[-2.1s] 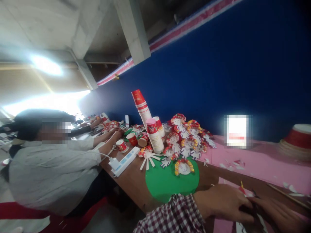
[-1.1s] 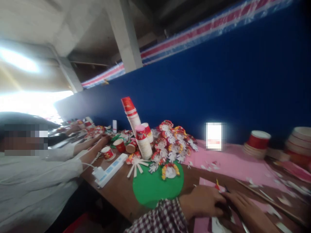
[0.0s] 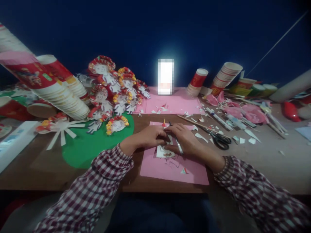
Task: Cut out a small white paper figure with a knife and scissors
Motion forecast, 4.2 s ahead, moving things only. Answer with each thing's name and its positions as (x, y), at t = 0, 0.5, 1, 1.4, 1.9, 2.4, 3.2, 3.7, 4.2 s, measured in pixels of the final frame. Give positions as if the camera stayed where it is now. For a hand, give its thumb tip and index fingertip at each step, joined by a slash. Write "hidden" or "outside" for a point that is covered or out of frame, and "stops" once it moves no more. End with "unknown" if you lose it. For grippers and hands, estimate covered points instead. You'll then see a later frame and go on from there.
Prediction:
pen: (177, 142) (180, 139) (186, 136) (184, 137) (188, 132) stops
right hand: (166, 147)/(164, 132) (167, 143)/(166, 131) (174, 139)/(172, 141) (170, 144)/(170, 142) (173, 138)/(175, 139) stops

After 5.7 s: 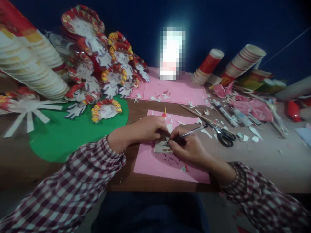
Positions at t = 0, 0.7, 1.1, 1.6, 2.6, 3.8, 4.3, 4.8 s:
pen: (186, 135) (188, 133) (192, 129) (192, 134) (184, 139) (187, 139) stops
right hand: (170, 142)/(170, 142) (173, 140)/(175, 141) (176, 135)/(178, 136) (174, 140)/(174, 137) (167, 144)/(166, 143) (167, 144)/(167, 143) (168, 144)/(168, 144) (170, 144)/(169, 144)

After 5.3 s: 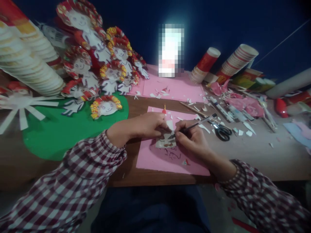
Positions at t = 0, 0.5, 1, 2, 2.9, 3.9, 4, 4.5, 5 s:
pen: (190, 127) (203, 133) (187, 132) (182, 136) stops
small white paper figure template: (166, 140) (166, 139) (167, 138) (166, 130) stops
left hand: (161, 132)/(166, 137) (159, 133)/(170, 134) (161, 135)/(168, 130) (166, 150)/(169, 142) (192, 170)/(180, 139) (197, 174)/(179, 140) (198, 173)/(181, 140) (194, 171)/(179, 146) (196, 172)/(176, 140)
right hand: (176, 134)/(176, 135) (182, 125)/(179, 124) (173, 136)/(172, 124) (172, 136)/(171, 128) (174, 133)/(170, 127) (178, 131)/(170, 128) stops

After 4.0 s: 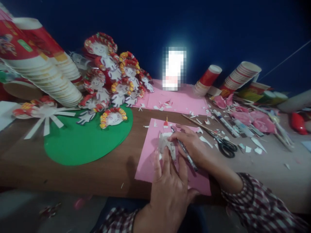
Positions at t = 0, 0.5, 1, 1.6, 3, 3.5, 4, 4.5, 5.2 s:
pen: (184, 149) (184, 149) (184, 149) (197, 148) (179, 134) (179, 134) (179, 133) (179, 133) (183, 131)
right hand: (179, 143)/(171, 140) (179, 141)/(170, 140) (180, 143)/(170, 140) (182, 137)/(173, 129) (166, 142)/(166, 146) (167, 142)/(167, 145) (167, 142)/(167, 145) (167, 141)/(167, 144) (169, 137)/(169, 139)

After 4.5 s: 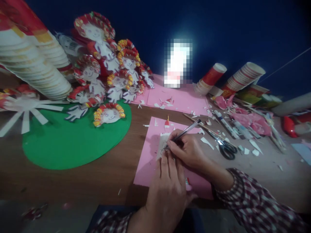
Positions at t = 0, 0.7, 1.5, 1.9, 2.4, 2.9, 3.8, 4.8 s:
pen: (182, 134) (187, 132) (186, 133) (186, 132) (185, 133) (184, 134) (191, 135) (184, 150)
right hand: (169, 142)/(169, 145) (172, 138)/(171, 140) (171, 138)/(172, 140) (170, 139)/(171, 141) (170, 140)/(171, 143) (171, 142)/(170, 145) (172, 137)/(169, 136) (174, 147)/(171, 143)

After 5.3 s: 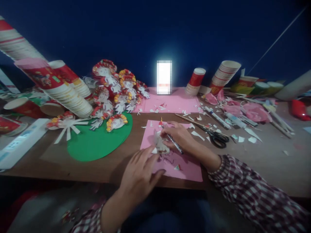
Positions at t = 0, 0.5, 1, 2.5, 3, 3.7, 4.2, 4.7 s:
pen: (173, 142) (174, 142) (173, 143) (174, 142) (175, 142) (175, 143) (175, 142) (184, 130)
left hand: (161, 169)/(160, 154) (142, 141)/(144, 140) (156, 136)/(159, 138) (158, 136)/(158, 138) (158, 135)/(158, 137) (158, 135)/(160, 137) (157, 136)/(160, 137) (160, 137)/(161, 137)
right hand: (165, 140)/(162, 137) (165, 140)/(162, 138) (166, 141)/(162, 135) (165, 141)/(161, 136) (165, 141)/(161, 135) (165, 141)/(162, 136) (166, 142)/(161, 136) (168, 127)/(163, 124)

